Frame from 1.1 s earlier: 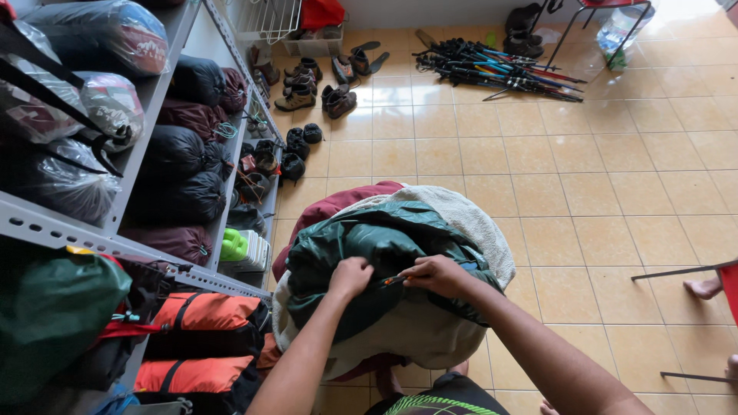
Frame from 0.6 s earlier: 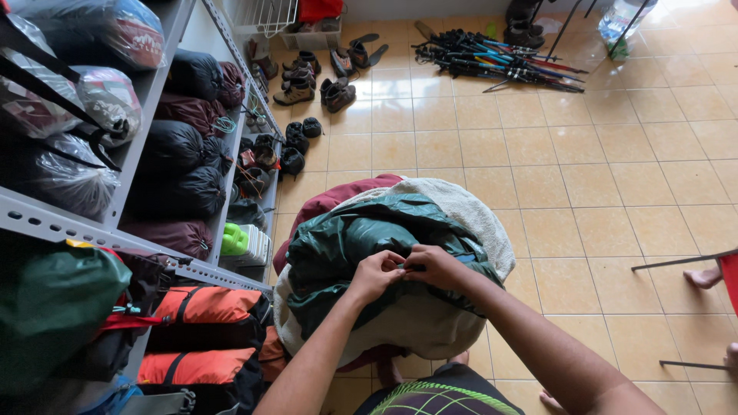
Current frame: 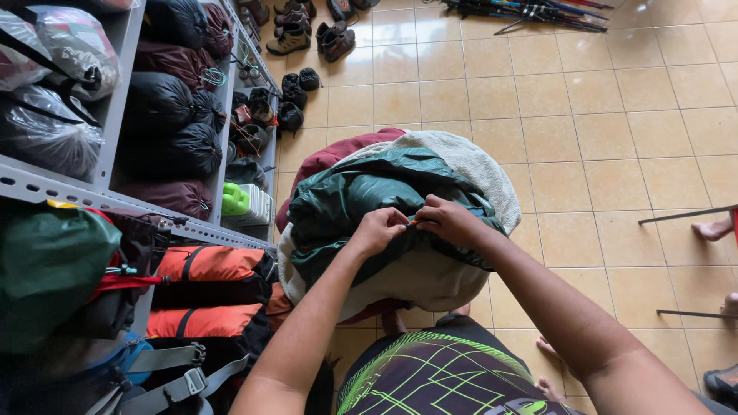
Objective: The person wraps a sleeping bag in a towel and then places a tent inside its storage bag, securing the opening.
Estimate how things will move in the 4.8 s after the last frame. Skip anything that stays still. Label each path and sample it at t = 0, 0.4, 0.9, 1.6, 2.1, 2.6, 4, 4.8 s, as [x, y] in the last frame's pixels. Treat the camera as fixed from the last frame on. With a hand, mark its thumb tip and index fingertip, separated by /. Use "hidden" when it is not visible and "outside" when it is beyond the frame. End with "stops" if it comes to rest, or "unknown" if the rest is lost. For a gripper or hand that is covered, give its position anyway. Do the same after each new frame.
dark green tent storage bag: [390, 214] [389, 212] [397, 210] [402, 215] [411, 214] [409, 221] [411, 217] [394, 229]
left hand: [404, 228]/[407, 219] [373, 228]/[375, 222] [382, 231]/[382, 222] [353, 236]/[354, 231] [382, 240]/[382, 233] [348, 246]/[349, 241] [350, 248]/[352, 240] [349, 217]/[350, 203]
right hand: [417, 226]/[416, 221] [439, 210]/[438, 205] [402, 231]/[403, 224] [426, 232]/[429, 225] [394, 254]/[392, 235] [404, 238]/[403, 235] [394, 236]/[395, 229] [407, 195]/[402, 187]

